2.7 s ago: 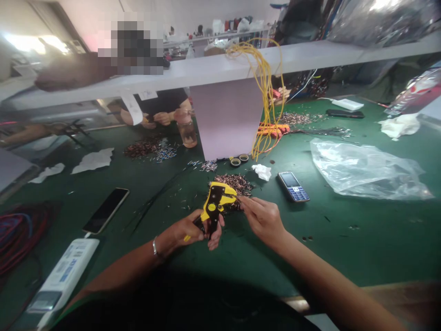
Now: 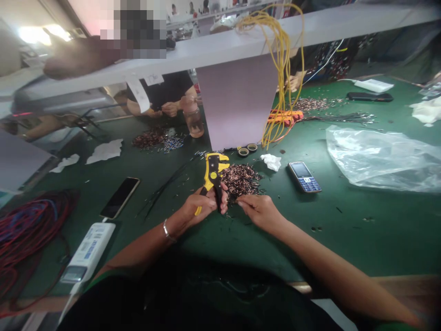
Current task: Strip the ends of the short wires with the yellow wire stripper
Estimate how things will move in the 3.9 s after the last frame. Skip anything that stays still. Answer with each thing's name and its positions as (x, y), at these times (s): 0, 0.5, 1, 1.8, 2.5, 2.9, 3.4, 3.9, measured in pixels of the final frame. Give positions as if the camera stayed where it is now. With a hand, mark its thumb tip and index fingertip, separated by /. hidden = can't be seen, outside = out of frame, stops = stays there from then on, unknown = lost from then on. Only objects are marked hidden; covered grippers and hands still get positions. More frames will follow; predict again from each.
yellow and black wire stripper: (214, 176) (216, 184) (218, 190) (217, 191) (231, 205) (232, 209) (229, 208) (228, 204)
short black wire: (236, 200) (243, 190) (245, 190) (244, 192) hidden hidden hidden (244, 209)
left hand: (212, 205)/(224, 189) (210, 216)/(227, 195) (212, 222)/(231, 199) (212, 223)/(230, 199) (221, 217)/(231, 195) (221, 218)/(232, 197) (219, 217)/(229, 198) (221, 215)/(228, 201)
right hand: (240, 202)/(234, 206) (248, 193)/(242, 197) (250, 194)/(243, 197) (249, 196)/(244, 203) (243, 200)/(245, 207) (239, 209)/(242, 214) stops

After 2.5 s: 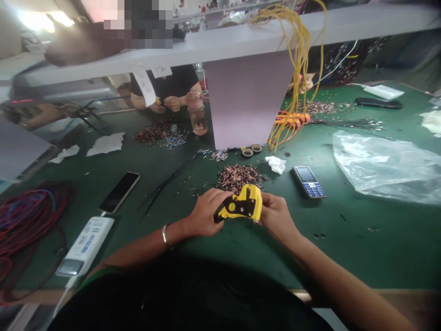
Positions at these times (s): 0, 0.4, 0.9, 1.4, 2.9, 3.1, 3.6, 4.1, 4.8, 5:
yellow and black wire stripper: (234, 207) (236, 211) (233, 210) (231, 206) (228, 196) (228, 197) (225, 197) (222, 191) (222, 191) (222, 195)
short black wire: hidden hidden hidden (249, 212) (240, 203) (239, 203) (239, 204) (239, 199) (248, 196) (245, 199)
left hand: (223, 218)/(235, 197) (223, 220)/(236, 199) (222, 218)/(233, 200) (223, 216)/(231, 202) (232, 224)/(237, 212) (234, 221)/(235, 214) (233, 218)/(227, 214) (227, 221)/(230, 211) (212, 211)/(234, 207) (212, 216)/(236, 208)
right hand: (247, 203)/(249, 210) (243, 211)/(246, 217) (242, 211)/(247, 220) (244, 211)/(247, 219) (245, 205)/(239, 211) (244, 206)/(237, 211) (243, 207)/(238, 213) (245, 204)/(240, 208) (252, 200)/(247, 199) (250, 203)/(245, 205)

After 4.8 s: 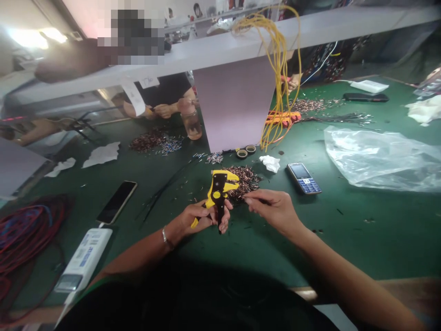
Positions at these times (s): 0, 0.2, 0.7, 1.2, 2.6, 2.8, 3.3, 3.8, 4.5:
yellow and black wire stripper: (217, 194) (218, 198) (219, 198) (218, 202) (219, 206) (219, 207) (219, 206) (219, 206) (219, 196)
left hand: (208, 214)/(231, 209) (208, 220)/(232, 210) (210, 226)/(232, 212) (209, 231)/(231, 220) (214, 233)/(228, 229) (215, 233)/(226, 230) (219, 233)/(224, 232) (221, 233)/(224, 228) (215, 225)/(222, 219)

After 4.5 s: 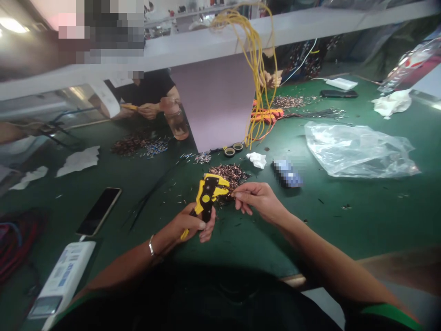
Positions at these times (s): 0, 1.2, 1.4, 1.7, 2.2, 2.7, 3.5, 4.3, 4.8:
yellow and black wire stripper: (206, 198) (195, 188) (195, 188) (194, 189) (196, 187) (200, 191) (203, 191) (204, 190) (200, 195)
short black wire: (231, 194) (219, 213) (220, 212) (221, 212) (228, 192) hidden hidden hidden (232, 201)
left hand: (204, 227)/(211, 220) (198, 218)/(208, 201) (198, 219)/(209, 202) (196, 218)/(207, 202) (196, 216)/(209, 196) (198, 221)/(213, 202) (199, 219)/(216, 202) (200, 223)/(219, 203) (196, 231)/(216, 203)
right hand: (234, 195)/(232, 197) (223, 214)/(222, 218) (224, 213)/(224, 218) (225, 210)/(226, 216) (232, 198)/(229, 197) (231, 200)/(231, 203) (304, 193)/(297, 194) (282, 180)/(277, 182) (237, 203)/(231, 204)

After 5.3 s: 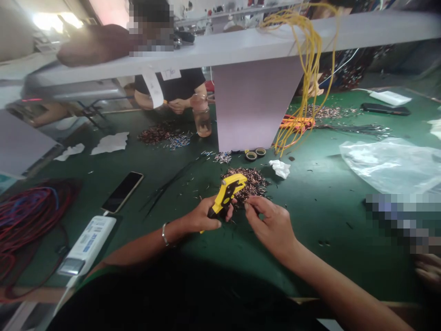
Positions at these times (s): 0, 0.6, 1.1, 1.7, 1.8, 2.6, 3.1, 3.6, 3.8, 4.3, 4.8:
yellow and black wire stripper: (222, 197) (230, 209) (225, 201) (231, 211) (231, 211) (231, 211) (231, 210) (231, 208) (231, 206) (224, 189) (227, 190)
short black wire: (244, 202) (241, 204) (238, 206) hidden hidden hidden hidden (245, 210) (244, 204) (243, 191) (251, 189)
left hand: (222, 228)/(236, 207) (220, 224)/(234, 199) (223, 226)/(232, 217) (222, 226)/(235, 205) (222, 226)/(234, 205) (223, 222)/(233, 206) (223, 220)/(232, 208) (224, 218)/(228, 212) (225, 217)/(226, 213) (219, 214)/(233, 205) (213, 222)/(238, 201)
right hand: (249, 205)/(244, 210) (240, 210)/(242, 219) (240, 209)/(240, 215) (241, 215)/(246, 224) (241, 215)/(245, 223) (241, 214)/(243, 220) (240, 214)/(243, 220) (239, 212)/(245, 220) (238, 209)/(242, 214) (247, 196)/(246, 196) (253, 192)/(253, 193)

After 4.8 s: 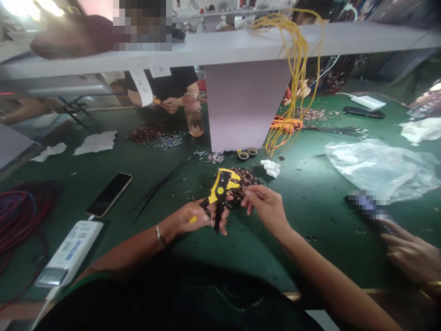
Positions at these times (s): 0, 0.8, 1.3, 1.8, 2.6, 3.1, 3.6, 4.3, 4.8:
left hand: (205, 223)/(230, 201) (210, 230)/(231, 210) (208, 230)/(229, 213) (210, 229)/(228, 215) (208, 229)/(223, 217) (207, 228)/(221, 218) (209, 229)/(220, 218) (220, 227)/(221, 218) (215, 224)/(223, 213)

